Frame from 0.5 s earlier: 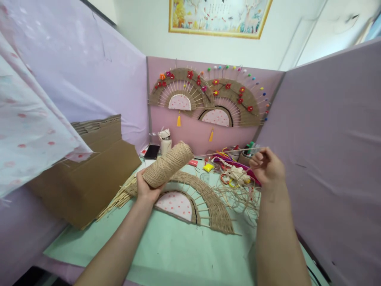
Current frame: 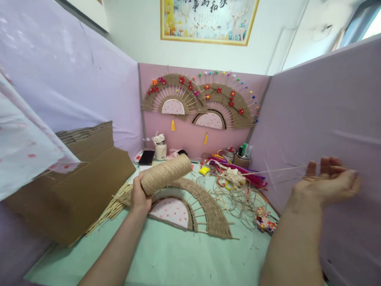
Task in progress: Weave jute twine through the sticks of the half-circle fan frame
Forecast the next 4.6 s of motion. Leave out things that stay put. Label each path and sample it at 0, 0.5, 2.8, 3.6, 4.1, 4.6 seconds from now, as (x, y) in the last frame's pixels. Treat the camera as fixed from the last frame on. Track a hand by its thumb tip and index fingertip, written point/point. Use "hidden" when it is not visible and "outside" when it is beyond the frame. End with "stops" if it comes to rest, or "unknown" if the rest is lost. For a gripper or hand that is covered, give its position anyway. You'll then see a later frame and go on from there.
jute twine spool: (166, 174) (166, 173) (214, 139) (194, 149) stops
half-circle woven fan frame: (180, 199) (180, 199) (180, 199) (180, 199) (180, 199) (172, 198)
loose length of jute twine: (235, 200) (232, 199) (222, 189) (221, 202) (220, 209) (220, 209)
left hand: (142, 176)/(145, 174) (146, 178)/(152, 175) (184, 190)/(190, 192) unknown
right hand: (349, 172)/(335, 168) (222, 161)/(224, 150) (221, 131)/(225, 130) (192, 144)/(194, 137) (185, 169)/(184, 165) (178, 237)/(170, 201)

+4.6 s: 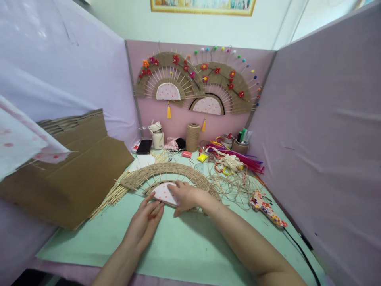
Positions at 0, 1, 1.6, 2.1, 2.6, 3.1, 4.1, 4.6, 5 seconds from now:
half-circle woven fan frame: (170, 184) (155, 128) (133, 111) (162, 146) (164, 149) (160, 146) (162, 150) stops
loose length of jute twine: (221, 191) (214, 179) (213, 179) (218, 180) (218, 183) (221, 185) (226, 177) (226, 194) (225, 195)
left hand: (160, 202)/(155, 192) (156, 145)/(154, 139) (144, 137)/(137, 128) (153, 160)/(159, 152) (155, 163)/(161, 155) (155, 161)/(159, 154) (149, 163)/(158, 154) (150, 162)/(158, 153) (155, 162)/(160, 153)
right hand: (176, 218)/(167, 186) (208, 144)/(212, 133) (224, 161)/(225, 158) (225, 136)/(207, 136) (212, 140)/(207, 142) (214, 147)/(209, 148) (264, 84)/(246, 97) (225, 157)/(221, 148) (223, 140)/(203, 144)

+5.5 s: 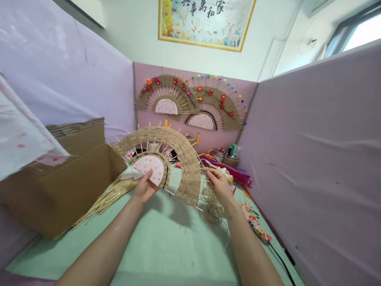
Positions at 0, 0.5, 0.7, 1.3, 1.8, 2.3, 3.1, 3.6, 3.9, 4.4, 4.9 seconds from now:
half-circle woven fan frame: (157, 157) (161, 161) (161, 160) (166, 155) (162, 158) (162, 157) (164, 159) (171, 162) (164, 162) (164, 165) (171, 170)
left hand: (153, 171)/(157, 164) (157, 173)/(160, 166) (157, 171)/(159, 165) (161, 165)/(163, 159) (161, 168)/(161, 162) (160, 167)/(160, 161) (159, 168)/(161, 162) (163, 170)/(165, 164) (157, 170)/(159, 163) (158, 173)/(159, 166) (160, 175)/(166, 171)
right hand: (208, 171)/(204, 170) (211, 182)/(208, 184) (209, 185)/(206, 188) (214, 184)/(209, 181) (208, 191)/(207, 194) (208, 198)/(205, 201) (209, 195)/(208, 204) (209, 198)/(209, 206) (207, 197)/(209, 201) (204, 198)/(208, 202) (206, 196)/(205, 200)

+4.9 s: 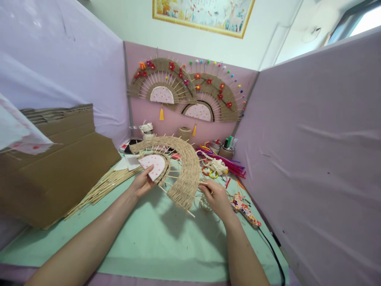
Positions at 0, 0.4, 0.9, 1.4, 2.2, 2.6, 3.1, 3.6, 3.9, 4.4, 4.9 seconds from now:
half-circle woven fan frame: (166, 161) (163, 162) (166, 166) (165, 166) (160, 172) (159, 172) (158, 173) (157, 177) (157, 178) stops
loose length of jute twine: (205, 202) (206, 199) (207, 199) (207, 201) (208, 195) (209, 196) (209, 196) (210, 196) (209, 196) stops
left hand: (154, 166)/(160, 162) (152, 166)/(156, 161) (153, 168)/(158, 164) (149, 167)/(155, 163) (144, 169)/(150, 165) (141, 169)/(148, 166) (141, 171)/(149, 167) (141, 174)/(150, 170) stops
right hand: (200, 186)/(200, 190) (203, 185)/(204, 189) (205, 184)/(203, 186) (201, 180)/(201, 184) (201, 166)/(199, 168) (196, 159)/(201, 161) (198, 158)/(198, 160) (198, 161)/(199, 158) (200, 162)/(200, 157) (202, 161)/(201, 158) (199, 160)/(200, 159)

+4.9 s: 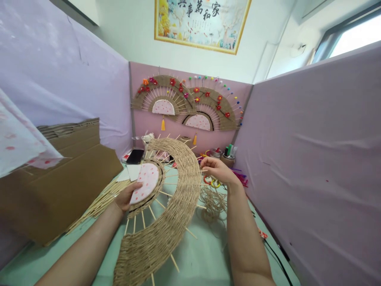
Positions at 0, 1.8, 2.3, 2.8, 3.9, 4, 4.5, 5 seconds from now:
half-circle woven fan frame: (161, 191) (145, 176) (155, 188) hidden (156, 199) stops
loose length of jute twine: (213, 203) (211, 204) (209, 208) (210, 209) (203, 208) (208, 200) (219, 183) (203, 174)
left hand: (145, 186)/(154, 182) (132, 173)/(144, 170) (146, 180)/(148, 177) unknown
right hand: (201, 170)/(202, 168) (204, 164)/(207, 169) (206, 176)/(209, 180) (207, 173)/(210, 178) (207, 198)/(210, 199) (209, 188)/(211, 194) (249, 173)/(246, 178) (247, 176)/(245, 176)

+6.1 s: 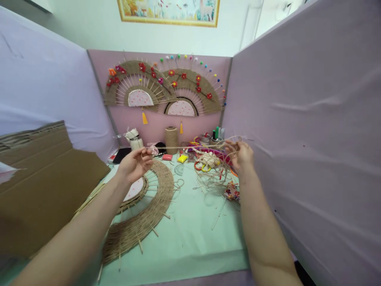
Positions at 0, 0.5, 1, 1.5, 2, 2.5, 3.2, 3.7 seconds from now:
half-circle woven fan frame: (143, 195) (143, 195) (143, 195) (142, 195) (143, 196) (128, 196) (145, 171) (146, 174)
loose length of jute twine: (213, 172) (216, 194) (218, 212) (202, 231) (202, 231) (202, 231) (193, 213) (194, 214)
left hand: (147, 150)/(144, 152) (144, 204)/(139, 214) (167, 252)/(178, 235) (130, 187)/(126, 182) (130, 192)/(132, 184) (109, 195)/(113, 180) (129, 175)/(136, 169) (130, 178)/(136, 169)

